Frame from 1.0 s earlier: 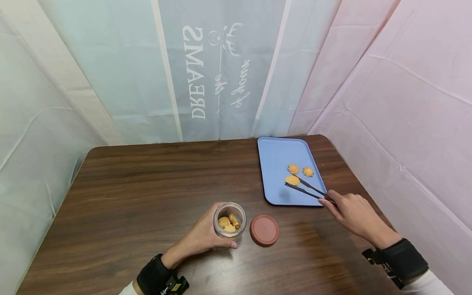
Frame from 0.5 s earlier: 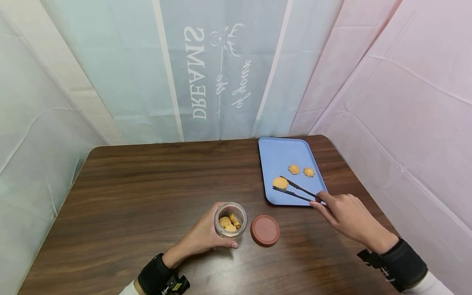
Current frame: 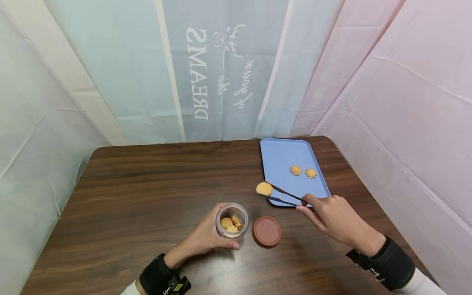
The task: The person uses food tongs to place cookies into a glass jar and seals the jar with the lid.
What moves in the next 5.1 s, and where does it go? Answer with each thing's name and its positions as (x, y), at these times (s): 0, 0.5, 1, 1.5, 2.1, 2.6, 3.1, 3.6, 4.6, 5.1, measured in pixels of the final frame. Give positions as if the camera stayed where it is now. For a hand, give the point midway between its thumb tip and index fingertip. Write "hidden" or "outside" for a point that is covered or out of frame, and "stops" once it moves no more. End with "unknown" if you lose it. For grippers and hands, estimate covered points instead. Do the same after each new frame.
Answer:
metal food tongs: (285, 197) (268, 210) (259, 219) (266, 209) (278, 196) (287, 190) (295, 185) (305, 182) (313, 177) (313, 176)
round golden cookie: (264, 188) (245, 202) (235, 216) (230, 224) stops
right hand: (307, 212) (291, 223) (281, 231) (285, 220) (297, 209) (305, 201) (314, 198) (324, 196) (332, 188) (329, 186)

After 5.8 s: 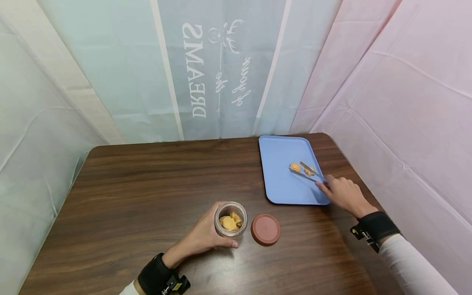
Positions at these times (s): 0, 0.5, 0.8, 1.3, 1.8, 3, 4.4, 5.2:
metal food tongs: (310, 175) (308, 174) (308, 173) (308, 173) (307, 174) (306, 175) (287, 181) (271, 198)
swirled golden cookie: (295, 167) (295, 167) (295, 167) (295, 167) (294, 167) (293, 168) (269, 174) (250, 190)
right hand: (326, 185) (325, 186) (323, 185) (324, 186) (324, 186) (324, 189) (308, 196) (294, 211)

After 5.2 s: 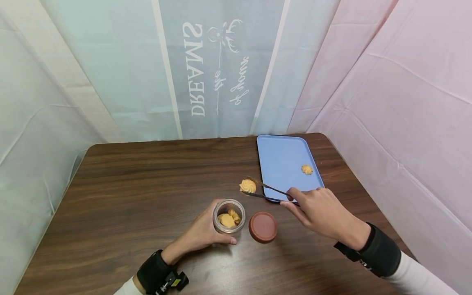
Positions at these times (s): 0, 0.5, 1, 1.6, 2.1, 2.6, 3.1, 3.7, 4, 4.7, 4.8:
metal food tongs: (268, 193) (260, 205) (258, 207) (261, 202) (272, 190) (282, 182) (288, 177) (294, 174) (296, 174) (302, 171) (303, 171)
swirled golden cookie: (248, 186) (236, 200) (234, 203) (232, 222) stops
right hand: (291, 205) (284, 219) (283, 222) (285, 214) (291, 201) (301, 193) (307, 189) (313, 187) (315, 185) (321, 185) (321, 184)

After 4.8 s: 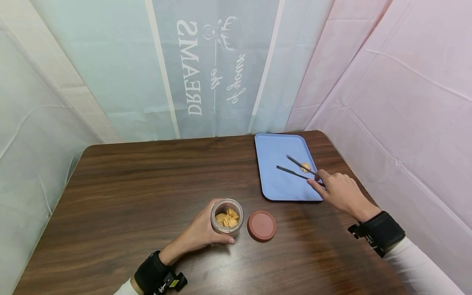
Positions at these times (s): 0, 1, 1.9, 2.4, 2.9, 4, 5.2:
metal food tongs: (301, 170) (310, 170) (316, 171) (316, 172) (316, 174) (312, 172) (300, 171)
flower-shaped golden cookie: (305, 167) (305, 167) (305, 167) (304, 167) (304, 168) (300, 167) (286, 165)
right hand: (319, 183) (327, 182) (333, 183) (333, 184) (333, 187) (329, 182) (321, 186)

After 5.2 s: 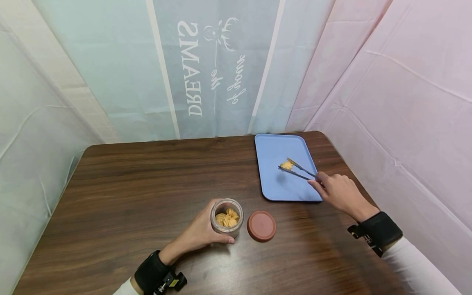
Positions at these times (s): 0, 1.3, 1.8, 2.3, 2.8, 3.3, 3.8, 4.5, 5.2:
metal food tongs: (300, 171) (279, 184) (271, 192) (260, 206) (257, 209) (256, 208) (258, 205) (267, 197) (276, 191)
flower-shaped golden cookie: (286, 166) (260, 177) (250, 186) (237, 200) (233, 203) (229, 218) hidden hidden hidden
right hand: (320, 186) (299, 196) (294, 204) (285, 218) (280, 221) (278, 220) (281, 216) (288, 209) (297, 202)

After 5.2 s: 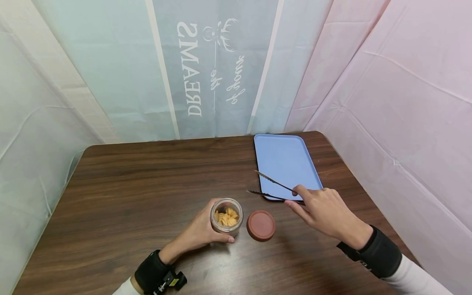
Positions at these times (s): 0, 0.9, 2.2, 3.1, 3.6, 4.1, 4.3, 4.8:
metal food tongs: (275, 190) (285, 186) (301, 182) (308, 182) (311, 182) (314, 184) stops
right hand: (296, 201) (304, 198) (318, 196) (326, 196) (328, 196) (332, 198) stops

